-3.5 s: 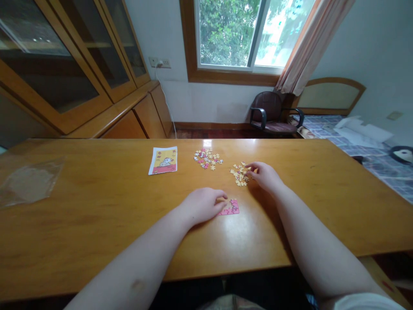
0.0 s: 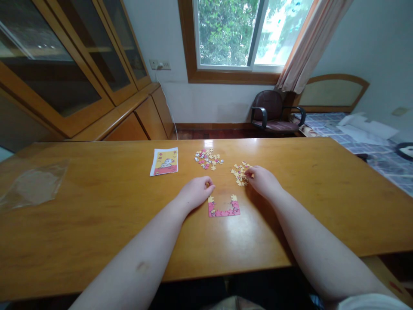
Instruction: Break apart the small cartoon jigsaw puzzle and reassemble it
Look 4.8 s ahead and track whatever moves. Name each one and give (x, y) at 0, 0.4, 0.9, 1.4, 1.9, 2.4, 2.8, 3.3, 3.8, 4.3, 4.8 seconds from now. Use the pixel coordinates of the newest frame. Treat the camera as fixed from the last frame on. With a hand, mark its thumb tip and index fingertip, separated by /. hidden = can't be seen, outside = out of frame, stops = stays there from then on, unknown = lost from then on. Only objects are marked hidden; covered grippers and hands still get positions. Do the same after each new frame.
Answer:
right hand: (248, 176)/(245, 177) (244, 181)/(243, 183) (237, 186)/(239, 185) (245, 183)/(242, 185) (262, 162)/(257, 164) (256, 166)/(253, 173) (256, 165)/(254, 173) (255, 165)/(252, 169) (262, 165)/(256, 164) (254, 170)/(250, 167) (248, 172)/(248, 172)

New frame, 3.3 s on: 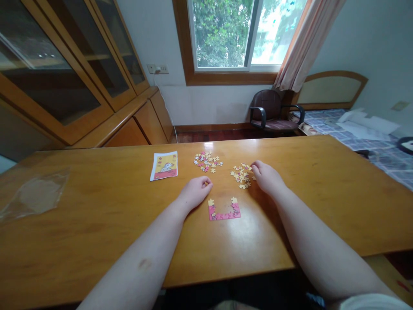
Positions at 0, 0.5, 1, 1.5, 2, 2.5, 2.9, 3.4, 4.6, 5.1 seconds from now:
yellow patterned puzzle piece: hidden hidden hidden hidden (234, 184) (233, 184) (232, 184) (228, 184) stops
left hand: (211, 185)/(210, 188) (211, 185)/(210, 188) (212, 186)/(211, 188) (212, 186)/(211, 188) (216, 187)/(217, 188) (228, 201)/(231, 186) (229, 201)/(231, 186) (222, 195)/(226, 186) (222, 195)/(225, 185) (221, 194)/(226, 190)
right hand: (254, 166)/(251, 170) (261, 166)/(256, 165) (253, 170)/(250, 168) (248, 174)/(248, 173) (242, 176)/(240, 177) (237, 181)/(236, 182) (237, 180)/(235, 181) (232, 184)/(235, 185) (228, 188)/(228, 189) (229, 187)/(228, 190)

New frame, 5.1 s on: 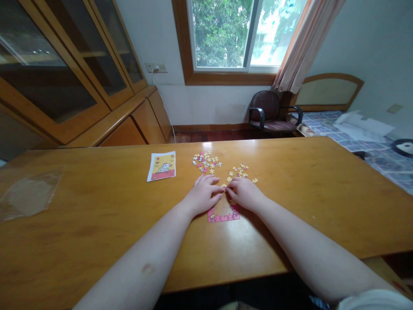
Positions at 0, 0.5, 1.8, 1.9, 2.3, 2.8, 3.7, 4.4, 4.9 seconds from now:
yellow puzzle piece: hidden hidden (256, 171) (256, 172) (226, 180) (225, 182) (217, 193) hidden hidden
left hand: (220, 195)/(225, 191) (221, 195)/(227, 188) (220, 191)/(224, 189) (220, 191)/(224, 190) (220, 190)/(223, 181) (217, 188)/(218, 189) (215, 190)/(220, 192) (205, 184)/(207, 183) (220, 197)/(225, 187)
right hand: (228, 189)/(227, 191) (238, 175)/(236, 172) (257, 171)/(257, 171) (257, 172)/(258, 171) (229, 181)/(229, 179) (226, 182)/(225, 177) (228, 196)/(220, 197) (254, 162)/(251, 169) (253, 167)/(251, 168)

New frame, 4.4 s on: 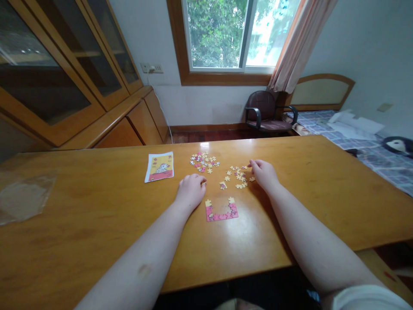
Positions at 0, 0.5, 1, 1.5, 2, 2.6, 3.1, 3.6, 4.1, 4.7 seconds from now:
left hand: (203, 184)/(205, 183) (218, 196)/(223, 186) (219, 196)/(223, 185) (218, 191)/(220, 182) (220, 195)/(223, 184) (219, 195)/(223, 184) (220, 195)/(224, 184) (220, 195)/(224, 184) stops
right hand: (251, 161)/(248, 168) (251, 166)/(248, 167) (241, 171)/(238, 168) (231, 178)/(228, 177) (233, 176)/(231, 177) (235, 180)/(228, 179) (227, 187)/(222, 184) (228, 191)/(227, 189) stops

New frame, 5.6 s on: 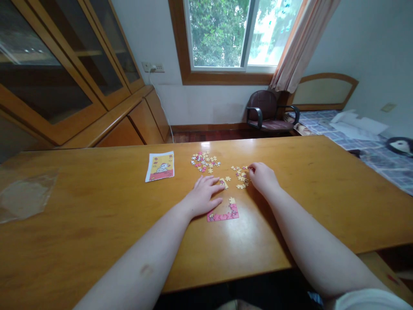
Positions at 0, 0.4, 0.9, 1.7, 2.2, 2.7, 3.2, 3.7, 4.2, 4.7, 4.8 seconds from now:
yellow puzzle piece: hidden hidden hidden hidden hidden hidden (246, 171) (243, 172) (228, 189) stops
right hand: (251, 170)/(248, 171) (253, 170)/(250, 171) (250, 177)/(245, 178) (246, 169)/(240, 168) (245, 171)/(242, 171) (246, 172)/(244, 172) (248, 171)/(246, 170) (244, 172)/(244, 173) (231, 189)/(234, 192) stops

